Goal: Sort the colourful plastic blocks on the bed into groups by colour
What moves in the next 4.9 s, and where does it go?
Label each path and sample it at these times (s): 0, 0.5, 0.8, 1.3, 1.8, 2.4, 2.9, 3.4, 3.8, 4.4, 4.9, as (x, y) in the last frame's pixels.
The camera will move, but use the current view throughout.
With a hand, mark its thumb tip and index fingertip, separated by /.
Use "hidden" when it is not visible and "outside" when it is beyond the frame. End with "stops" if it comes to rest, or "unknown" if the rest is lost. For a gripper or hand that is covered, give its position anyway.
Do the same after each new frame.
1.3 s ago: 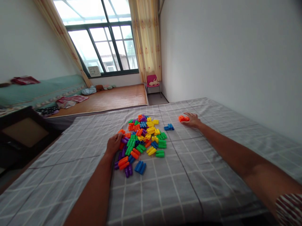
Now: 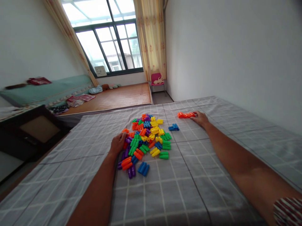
yellow plastic block: hidden (156, 129) (161, 124) (186, 129) stops
orange plastic block: hidden hidden hidden hidden (150, 147) (169, 117) (195, 120) (194, 122) (196, 120) (194, 123) (193, 113)
right hand: (192, 117)/(193, 113) (155, 134)/(152, 129) (163, 128)/(159, 124) (184, 127)/(180, 124) (150, 151)/(145, 149) (166, 124)/(165, 118) (196, 122)/(190, 116) (190, 121)/(194, 120) (193, 122)/(193, 117) (190, 122)/(192, 121) (190, 116)/(190, 111)

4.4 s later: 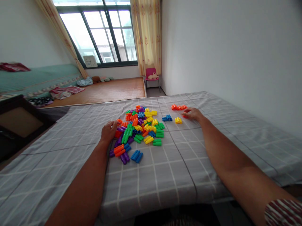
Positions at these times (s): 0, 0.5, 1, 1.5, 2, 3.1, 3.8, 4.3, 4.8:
orange plastic block: (185, 115) (185, 105) (182, 106) hidden hidden hidden hidden hidden hidden
orange plastic block: hidden hidden hidden hidden (134, 118) (177, 113) hidden hidden hidden
right hand: (182, 114)/(184, 113) (182, 109)/(182, 104) (179, 109)/(179, 105) (139, 117)/(137, 116) (134, 119)/(134, 117) (179, 113)/(182, 113) (171, 112)/(172, 111) (141, 109)/(139, 106) (136, 115)/(136, 111)

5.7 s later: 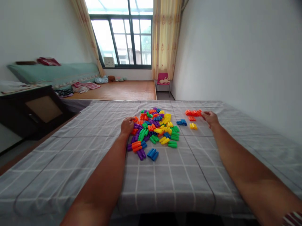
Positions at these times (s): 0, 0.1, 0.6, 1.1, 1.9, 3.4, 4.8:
orange plastic block: (200, 113) (201, 114) (198, 117) stops
yellow plastic block: hidden hidden hidden (168, 124) (170, 124) (197, 120) (194, 122)
right hand: (200, 112)/(203, 113) (201, 114)/(204, 115) (198, 116)/(200, 119) (195, 116)/(197, 117) (175, 126)/(174, 125) (199, 123)/(198, 120) (165, 127)/(158, 120)

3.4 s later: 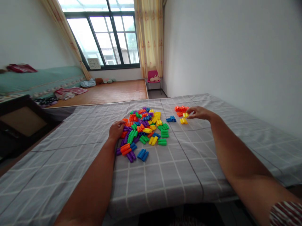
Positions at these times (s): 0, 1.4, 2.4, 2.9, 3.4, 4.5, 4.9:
yellow plastic block: hidden (146, 134) (143, 137) (169, 108) (189, 120) stops
right hand: (187, 118)/(186, 115) (155, 126)/(147, 121) (141, 142)/(138, 136) (168, 112)/(169, 108) (190, 124)/(187, 117) (192, 124)/(190, 120) unknown

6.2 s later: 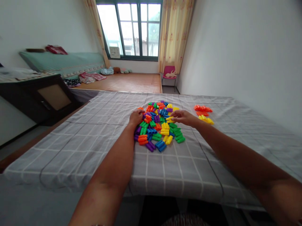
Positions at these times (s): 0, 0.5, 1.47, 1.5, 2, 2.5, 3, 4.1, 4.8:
yellow plastic block: (170, 119) (173, 121) (179, 124) stops
yellow plastic block: hidden hidden (218, 111) (219, 113) (211, 118) (211, 119) (211, 118) (214, 118) (214, 119)
right hand: (171, 120)/(171, 118) (170, 125)/(165, 122) (217, 113)/(215, 108) (218, 115)/(216, 110) (212, 121)/(207, 116) (214, 118)/(210, 112) (212, 121)/(209, 116) stops

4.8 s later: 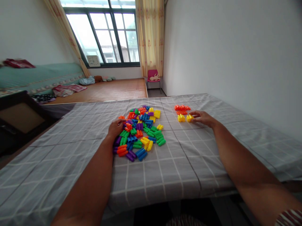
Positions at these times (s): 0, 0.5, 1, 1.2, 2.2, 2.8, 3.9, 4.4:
yellow plastic block: hidden hidden hidden hidden hidden (156, 107) (194, 118) (193, 118)
right hand: (191, 120)/(189, 115) (191, 121)/(188, 114) (189, 121)/(187, 114) (185, 113)/(185, 109) (141, 115)/(137, 115) (153, 110)/(154, 107) (197, 121)/(193, 116) (195, 120)/(194, 114)

